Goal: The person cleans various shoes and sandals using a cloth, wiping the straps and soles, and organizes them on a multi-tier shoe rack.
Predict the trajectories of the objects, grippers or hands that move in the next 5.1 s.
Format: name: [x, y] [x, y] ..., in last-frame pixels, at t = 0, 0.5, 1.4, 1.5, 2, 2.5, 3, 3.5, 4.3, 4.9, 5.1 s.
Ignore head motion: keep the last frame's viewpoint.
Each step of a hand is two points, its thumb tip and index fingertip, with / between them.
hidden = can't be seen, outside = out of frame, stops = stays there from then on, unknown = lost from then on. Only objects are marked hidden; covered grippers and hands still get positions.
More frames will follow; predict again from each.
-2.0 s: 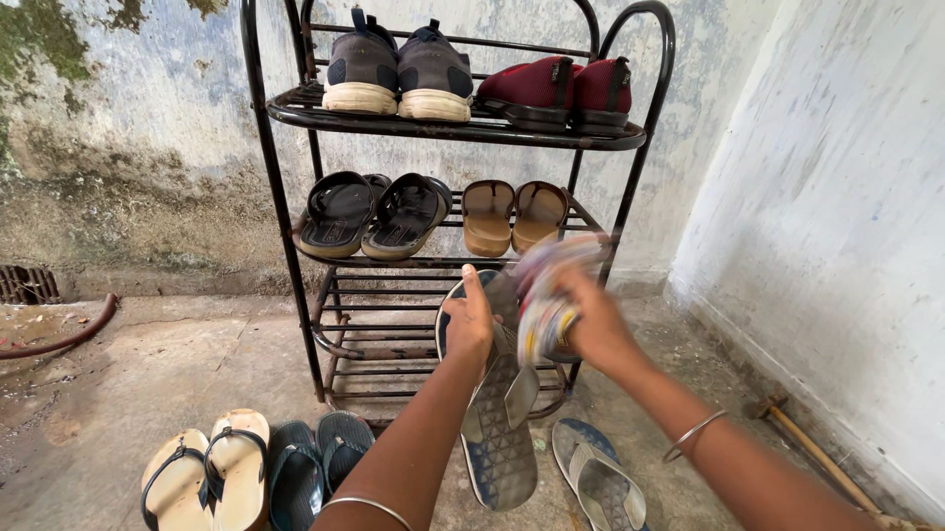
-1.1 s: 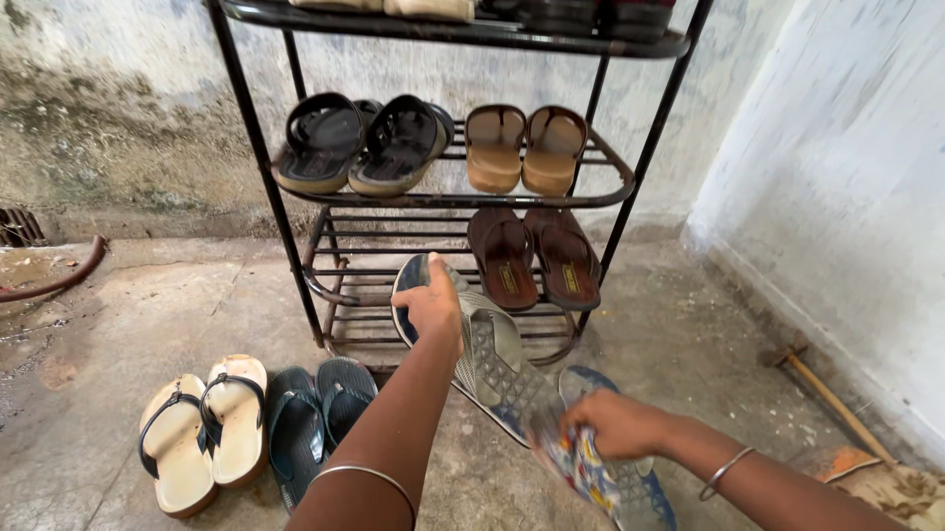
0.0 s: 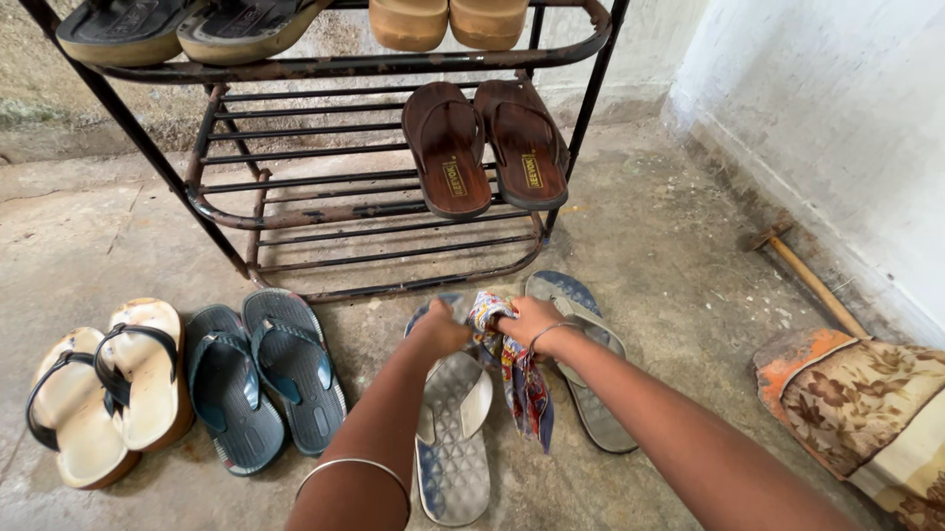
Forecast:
grey and blue flip-flop: [450, 416] [443, 362] stops
grey and blue flip-flop: [589, 361] [589, 361] [589, 361] [589, 361] [589, 361] [589, 361] [602, 350] [600, 322] [272, 209] [392, 262] [435, 238]
colourful patterned cloth: [517, 369] [491, 321] [519, 278] [531, 292] [576, 275] [623, 301] [611, 346] [621, 290] outside outside [510, 197]
left hand: [470, 335]/[439, 307] [472, 297]/[465, 302] [505, 293]/[493, 274] [507, 271]/[498, 276] [576, 258]/[577, 253] [568, 334]/[542, 301] [556, 330]/[531, 317] [574, 266]/[533, 275] [461, 111]/[423, 104] [417, 74]/[407, 86] [427, 54]/[418, 87]
right hand: [495, 322]/[512, 316] [494, 323]/[505, 297] [533, 258]/[542, 277] [548, 259]/[549, 265] [562, 300]/[567, 255] [630, 313]/[645, 278] [632, 363]/[617, 331] [646, 291]/[644, 270] outside [773, 6]/outside [577, 152]/[545, 52]

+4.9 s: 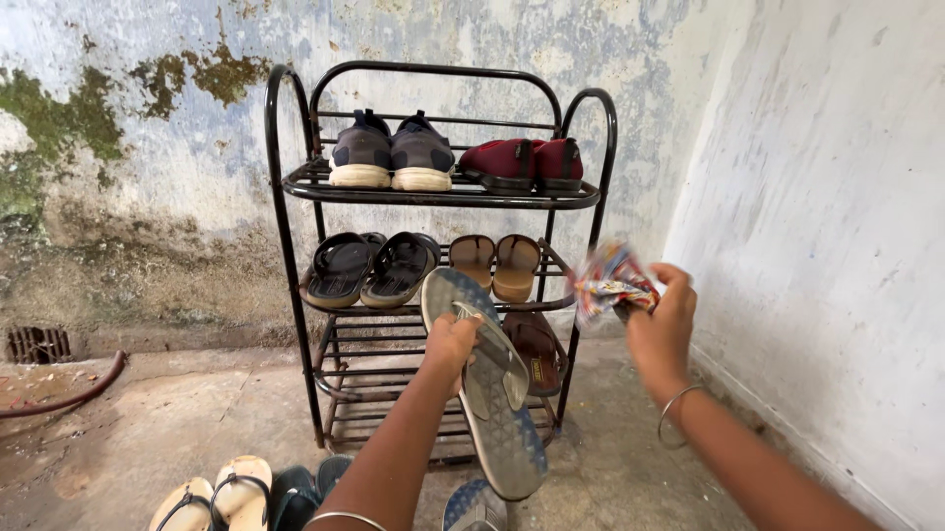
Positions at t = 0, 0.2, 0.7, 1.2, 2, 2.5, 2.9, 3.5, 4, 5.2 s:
grey and blue flip-flop: [487, 383] [498, 378] [476, 354] [462, 340] [520, 373] [522, 393] [527, 392] [525, 374] [506, 358] [522, 401]
colourful patterned cloth: [613, 282] [523, 375] [536, 403] [572, 446] [670, 256] [662, 257] [626, 264] [614, 301] [605, 348] [557, 325]
left hand: [479, 318]/[472, 321] [484, 310]/[477, 322] [459, 307]/[460, 310] [448, 297]/[449, 294] [512, 309]/[519, 321] [542, 367]/[530, 348] [542, 361]/[529, 347] [498, 324]/[494, 330] [474, 315]/[471, 328] [504, 298]/[512, 341]
right hand: [620, 303]/[635, 278] [552, 355]/[535, 316] [573, 380]/[547, 358] [585, 414]/[560, 418] [658, 291]/[668, 272] [645, 289]/[662, 252] [652, 285]/[651, 260] [620, 336]/[616, 312] [615, 379]/[603, 373] [598, 315]/[576, 303]

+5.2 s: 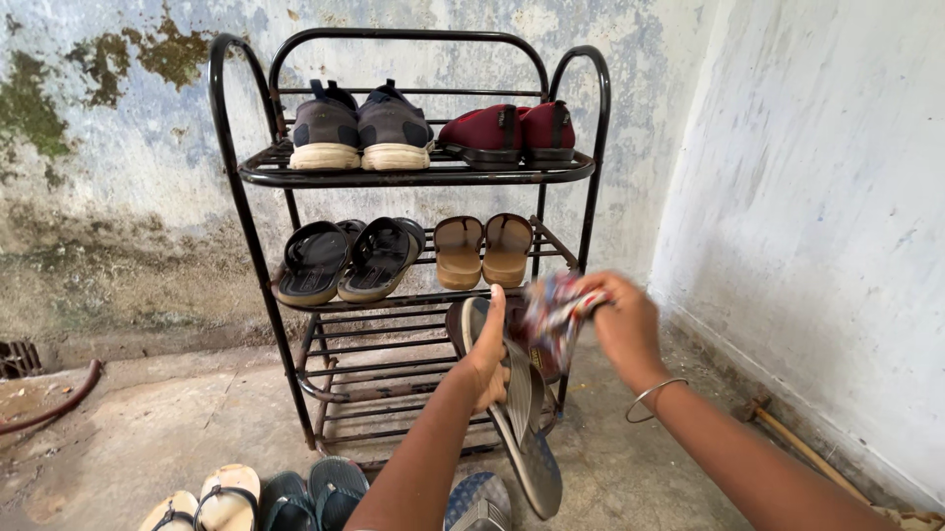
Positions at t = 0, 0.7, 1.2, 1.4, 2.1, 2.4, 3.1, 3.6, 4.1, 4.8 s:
grey and blue flip-flop: [514, 409] [466, 369] [465, 363] [471, 363] [491, 388] [508, 395] [495, 392] [496, 399] [488, 374] [496, 377]
colourful patterned cloth: [552, 316] [516, 361] [542, 406] [580, 359] [586, 290] [619, 285] [567, 388] [524, 326] [588, 421] [556, 315]
left hand: [492, 288]/[505, 332] [415, 278]/[455, 315] [416, 275]/[454, 309] [421, 271]/[452, 301] [481, 293]/[482, 329] [499, 297]/[505, 330] [498, 325]/[493, 341] [504, 332]/[496, 339] [475, 293]/[466, 321] [506, 290]/[463, 332]
right hand: [597, 303]/[572, 290] [568, 374]/[521, 361] [578, 392]/[534, 354] [607, 360]/[589, 355] [597, 312]/[593, 297] [649, 286]/[631, 267] [599, 352]/[584, 356] [565, 332]/[542, 319] [592, 368]/[583, 378] [597, 324]/[582, 297]

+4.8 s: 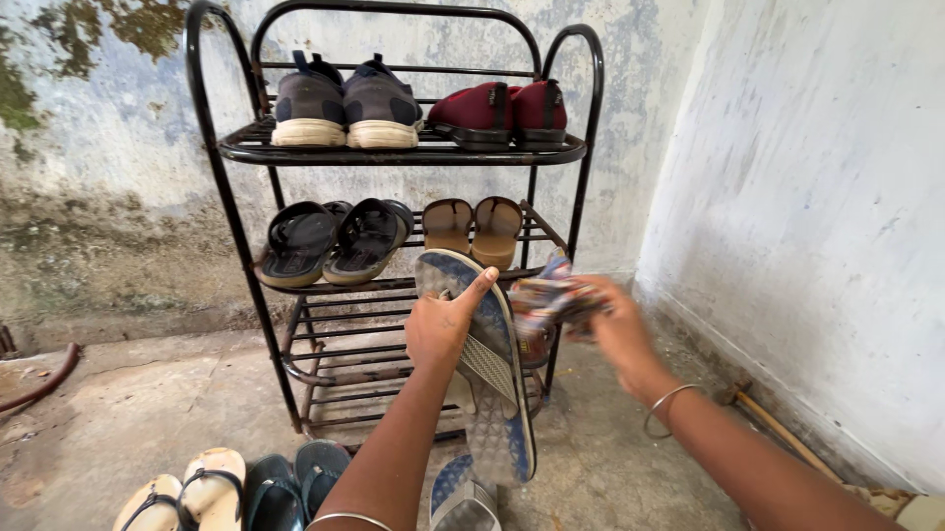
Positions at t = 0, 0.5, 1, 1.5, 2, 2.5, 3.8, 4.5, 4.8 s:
grey and blue flip-flop: [484, 364] [484, 367] [509, 380] [486, 362] [482, 368] [483, 366] [475, 367] [472, 380] [473, 376]
colourful patterned cloth: [546, 302] [515, 329] [531, 294] [564, 384] [523, 330] [547, 332] [550, 376] [590, 233] [515, 313]
left hand: [496, 277]/[452, 319] [495, 279]/[465, 300] [493, 293]/[502, 295] [443, 277]/[452, 288] [452, 288]/[421, 323] [452, 290]/[411, 342] [423, 273]/[429, 298] [446, 277]/[446, 297] [442, 271]/[452, 283]
right hand: [587, 311]/[573, 284] [533, 344]/[506, 319] [570, 314]/[547, 303] [588, 352]/[565, 354] [562, 318]/[539, 314] [589, 306]/[565, 299] [570, 361]/[550, 351] [611, 249]/[612, 228] [547, 293]/[525, 291]

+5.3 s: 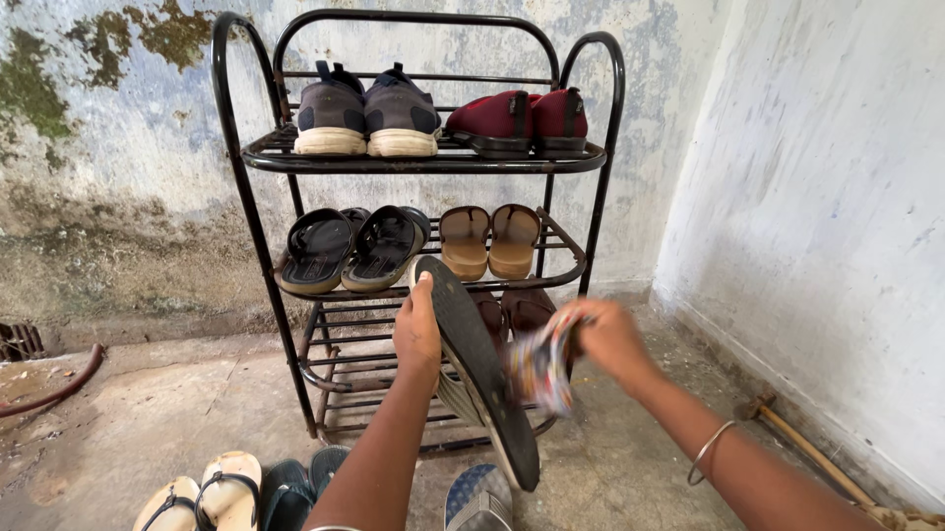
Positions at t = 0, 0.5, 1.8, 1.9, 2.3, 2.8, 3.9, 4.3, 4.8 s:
grey and blue flip-flop: [475, 372] [468, 363] [483, 382] [481, 383] [482, 398] [486, 409] [550, 422] [518, 382] [487, 410]
colourful patterned cloth: [542, 366] [590, 365] [564, 393] [560, 322] [539, 366] [526, 355] [559, 324] [587, 331] [658, 313]
left hand: [422, 277]/[427, 289] [402, 277]/[419, 296] [471, 290]/[411, 361] [470, 287]/[412, 358] [460, 294]/[437, 365] [460, 303]/[465, 345] [563, 329]/[526, 327] [552, 354]/[539, 363] [538, 386]/[533, 382]
right hand: [575, 331]/[548, 328] [626, 343]/[598, 331] [577, 366]/[550, 370] [602, 315]/[577, 313] [580, 352]/[543, 346] [563, 337]/[538, 335] [562, 357]/[574, 330] [573, 363]/[595, 346] [627, 326]/[630, 323]

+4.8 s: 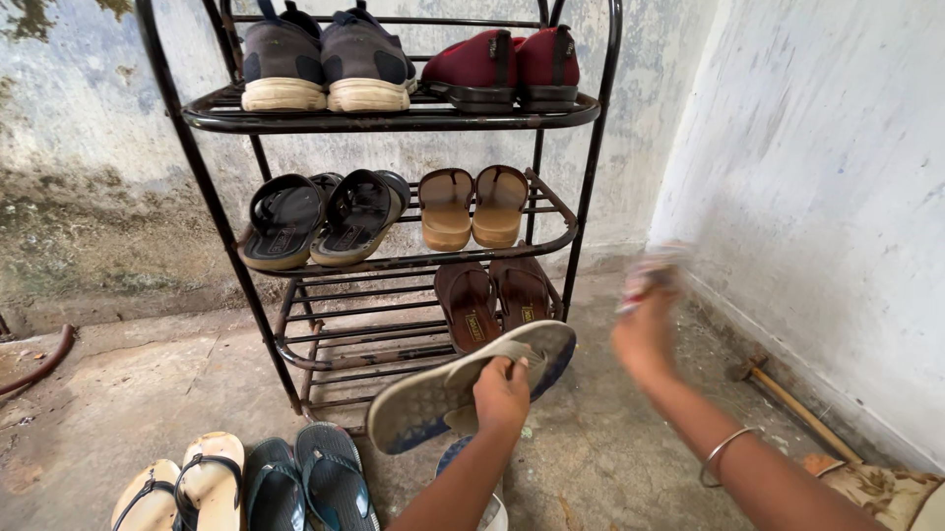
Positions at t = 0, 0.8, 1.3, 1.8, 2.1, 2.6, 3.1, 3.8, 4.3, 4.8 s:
grey and blue flip-flop: [461, 469] [461, 469] [461, 469] [461, 469] [461, 469] [473, 516] outside [332, 416] [320, 350] [327, 354]
grey and blue flip-flop: [470, 386] [528, 462] [558, 497] [539, 513] [538, 512] outside [545, 494] [432, 377] [408, 347] [408, 356]
colourful patterned cloth: [650, 277] [585, 352] [648, 397] [616, 487] [613, 472] stops
left hand: [522, 359]/[518, 356] [572, 422]/[565, 435] [554, 450]/[564, 459] [539, 473]/[539, 473] [472, 505]/[442, 479] [434, 530]/[422, 521] [433, 497]/[424, 511] [298, 370]/[294, 412] [289, 333]/[283, 348] [295, 342]/[290, 355]
right hand: [617, 293]/[621, 289] [621, 342]/[605, 327] [682, 406]/[678, 388] [577, 495]/[587, 461] [556, 505]/[569, 468] [575, 507]/[559, 491] [582, 453]/[562, 438] [472, 342]/[455, 329] [442, 308]/[435, 299] [441, 325]/[440, 307]

